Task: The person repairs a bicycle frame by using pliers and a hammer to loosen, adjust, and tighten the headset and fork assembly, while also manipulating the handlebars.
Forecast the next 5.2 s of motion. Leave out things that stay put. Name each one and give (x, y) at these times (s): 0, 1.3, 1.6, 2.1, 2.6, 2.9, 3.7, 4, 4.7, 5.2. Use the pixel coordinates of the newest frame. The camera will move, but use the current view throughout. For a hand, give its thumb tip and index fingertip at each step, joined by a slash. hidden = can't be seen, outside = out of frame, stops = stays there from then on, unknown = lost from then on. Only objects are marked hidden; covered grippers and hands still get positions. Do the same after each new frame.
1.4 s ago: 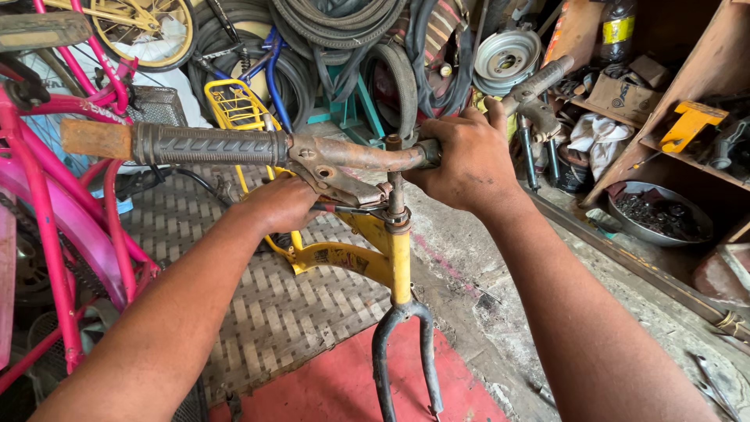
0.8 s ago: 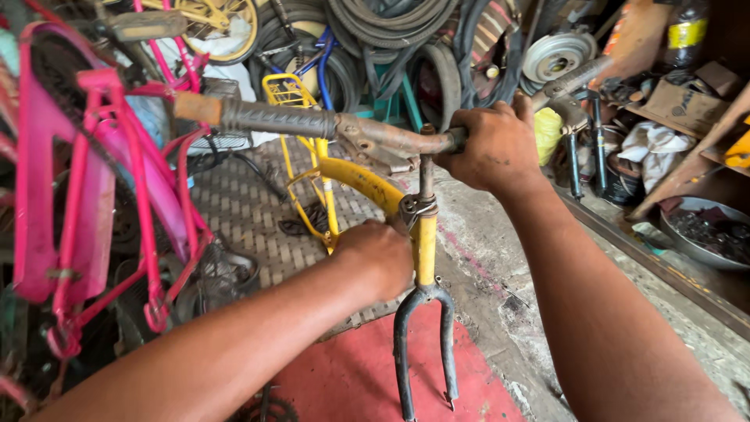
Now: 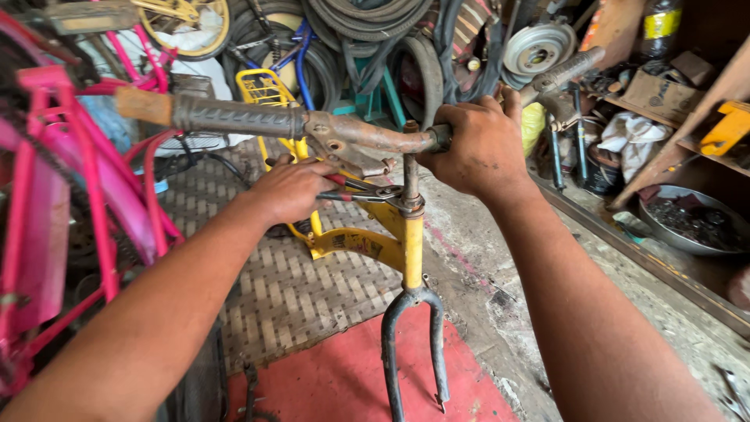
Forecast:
red and black handled pliers: (355, 191) (373, 219) (353, 205) (358, 191) (359, 194) (357, 195) (388, 220) (379, 223) (359, 191) (358, 194)
left hand: (324, 207)/(339, 197) (349, 268)/(346, 259) (318, 243)/(334, 228) (329, 207)/(354, 195) (330, 215)/(353, 200) (323, 217)/(343, 197) (358, 261)/(354, 250) (348, 263)/(343, 263) (330, 210)/(349, 200) (326, 205)/(347, 201)
right hand: (420, 152)/(439, 124) (416, 152)/(435, 108) (416, 156)/(441, 115) (425, 158)/(444, 122) (426, 157)/(446, 115) (428, 156)/(448, 117) (423, 148)/(443, 119) stops

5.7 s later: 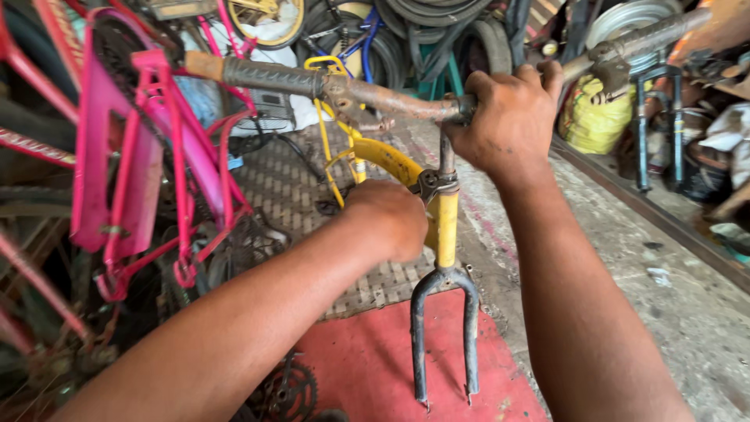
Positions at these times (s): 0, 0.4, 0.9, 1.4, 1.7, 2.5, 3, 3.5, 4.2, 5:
red and black handled pliers: (427, 190) (404, 196) (395, 163) (399, 167) (396, 172) (397, 175) (414, 185) (393, 176) (405, 192) (362, 174)
left hand: (397, 236)/(394, 231) (385, 235)/(380, 213) (361, 182)/(387, 175) (361, 177)/(388, 172) (364, 177)/(388, 174) (351, 184)/(381, 172) (387, 227)/(382, 223) (352, 206)/(386, 187) (365, 230)/(366, 218) (374, 187)/(374, 175)

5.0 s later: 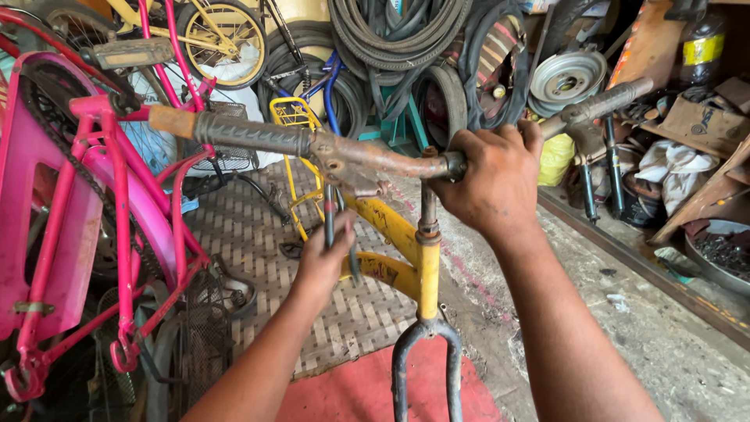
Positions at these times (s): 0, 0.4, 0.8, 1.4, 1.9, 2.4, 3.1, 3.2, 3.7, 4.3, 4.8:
red and black handled pliers: (340, 223) (361, 169) (443, 98) (516, 90) (507, 103) (507, 96) (509, 95) (512, 92) (511, 89) (486, 95) (334, 202)
yellow bicycle frame with fork and handlebars: (428, 266) (429, 262) (443, 264) (442, 266) (433, 263) (432, 265) stops
left hand: (353, 237)/(352, 223) (366, 182)/(364, 164) (404, 133)/(417, 124) (400, 192)/(396, 181) (439, 224)/(440, 224) (434, 225)/(441, 216) (432, 228)/(439, 221) (431, 228)/(442, 223) (437, 228)/(430, 231) (413, 174)/(413, 156) (341, 214)/(327, 211)
right hand: (432, 174)/(454, 154) (423, 189)/(450, 150) (426, 120)/(460, 97) (476, 105)/(509, 87) (468, 120)/(501, 96) (465, 120)/(506, 95) (466, 124)/(500, 94) (467, 124)/(500, 90) (464, 125)/(504, 97) (449, 121)/(475, 84) (457, 196)/(474, 141)

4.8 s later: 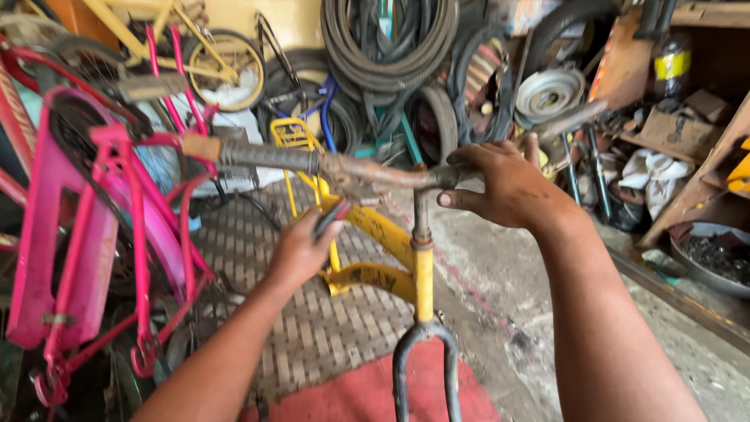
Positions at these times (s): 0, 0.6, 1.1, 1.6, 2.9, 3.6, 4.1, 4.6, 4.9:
red and black handled pliers: (334, 215) (343, 239) (361, 238) (369, 233) (362, 236) (358, 237) (407, 264) (389, 266) (372, 250)
yellow bicycle frame with fork and handlebars: (423, 272) (411, 270) (419, 278) (419, 277) (425, 270) (414, 272) (418, 280) (416, 289) (415, 282)
left hand: (340, 225)/(327, 223) (318, 270)/(318, 268) (315, 261)/(340, 243) (327, 246)/(352, 237) (319, 250)/(323, 230) (312, 256)/(319, 234) (423, 326)/(416, 303) (361, 306)/(362, 296) (325, 265)/(332, 257)
right hand: (443, 205)/(457, 157) (431, 206)/(468, 181) (434, 237)/(421, 221) (440, 247)/(426, 229) (334, 269)/(347, 266) (464, 168)/(475, 144) (465, 169)/(481, 146) (464, 176)/(490, 160) (462, 180)/(489, 161)

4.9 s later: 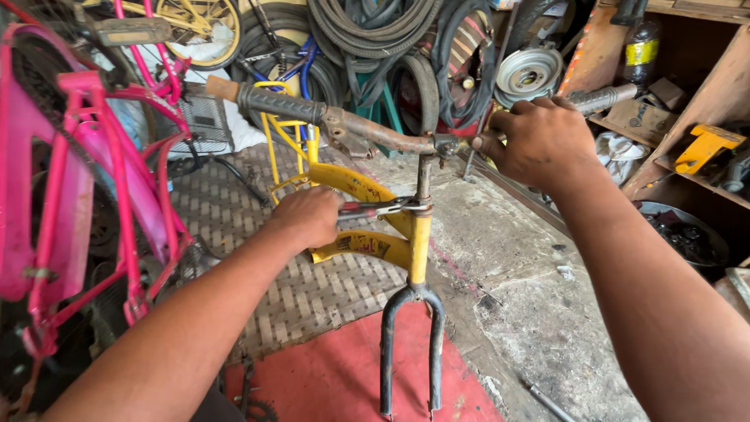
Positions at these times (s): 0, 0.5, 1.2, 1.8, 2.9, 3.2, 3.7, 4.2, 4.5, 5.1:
red and black handled pliers: (373, 209) (391, 187) (414, 188) (408, 187) (378, 195) (375, 203) (412, 218) (367, 196) (382, 193) (390, 197)
left hand: (327, 222)/(333, 215) (354, 195)/(367, 187) (397, 200)/(411, 177) (385, 194)/(396, 185) (342, 197)/(351, 195) (319, 219)/(329, 209) (398, 278)/(390, 267) (319, 212)/(342, 197) (357, 188)/(360, 179) (371, 199)/(372, 185)
right hand: (471, 141)/(494, 125) (460, 177)/(497, 158) (480, 170)/(485, 153) (461, 172)/(489, 152) (468, 168)/(487, 152) (473, 161)/(489, 156) (458, 147)/(471, 147) (462, 154)/(473, 150) (449, 159)/(474, 148) (473, 157)/(474, 147)

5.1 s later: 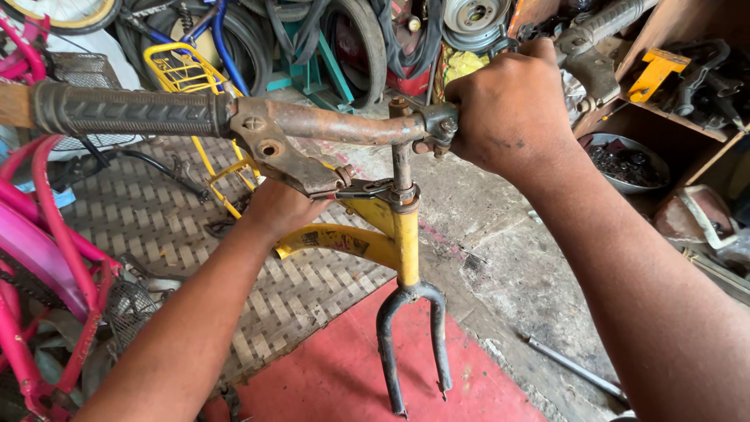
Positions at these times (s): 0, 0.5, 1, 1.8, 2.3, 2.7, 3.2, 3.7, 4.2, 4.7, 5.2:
red and black handled pliers: (357, 190) (362, 188) (361, 182) (338, 214) (343, 245) (361, 270) (422, 290) (405, 281) (388, 277) (465, 272) (506, 218)
yellow bicycle frame with fork and handlebars: (405, 234) (404, 238) (408, 238) (403, 241) (408, 241) (423, 268) (423, 268) (434, 253) (426, 259) (422, 254) (410, 251)
left hand: (335, 197)/(333, 178) (346, 182)/(344, 171) (337, 182)/(341, 175) (335, 230)/(319, 229) (348, 249)/(353, 260) (361, 265)/(369, 269) (462, 225)/(441, 200) (486, 120)/(437, 113) (475, 132)/(431, 130) (458, 122)/(432, 116) (445, 143)/(405, 130)
right hand: (462, 130)/(461, 117) (466, 126)/(457, 115) (457, 121)/(451, 108) (387, 306)/(406, 284) (391, 303)/(403, 279) (393, 307)/(390, 302) (411, 345)/(408, 335) (392, 335)/(374, 300) (368, 315)/(355, 290) (496, 279)/(464, 290) (510, 270)/(489, 242)

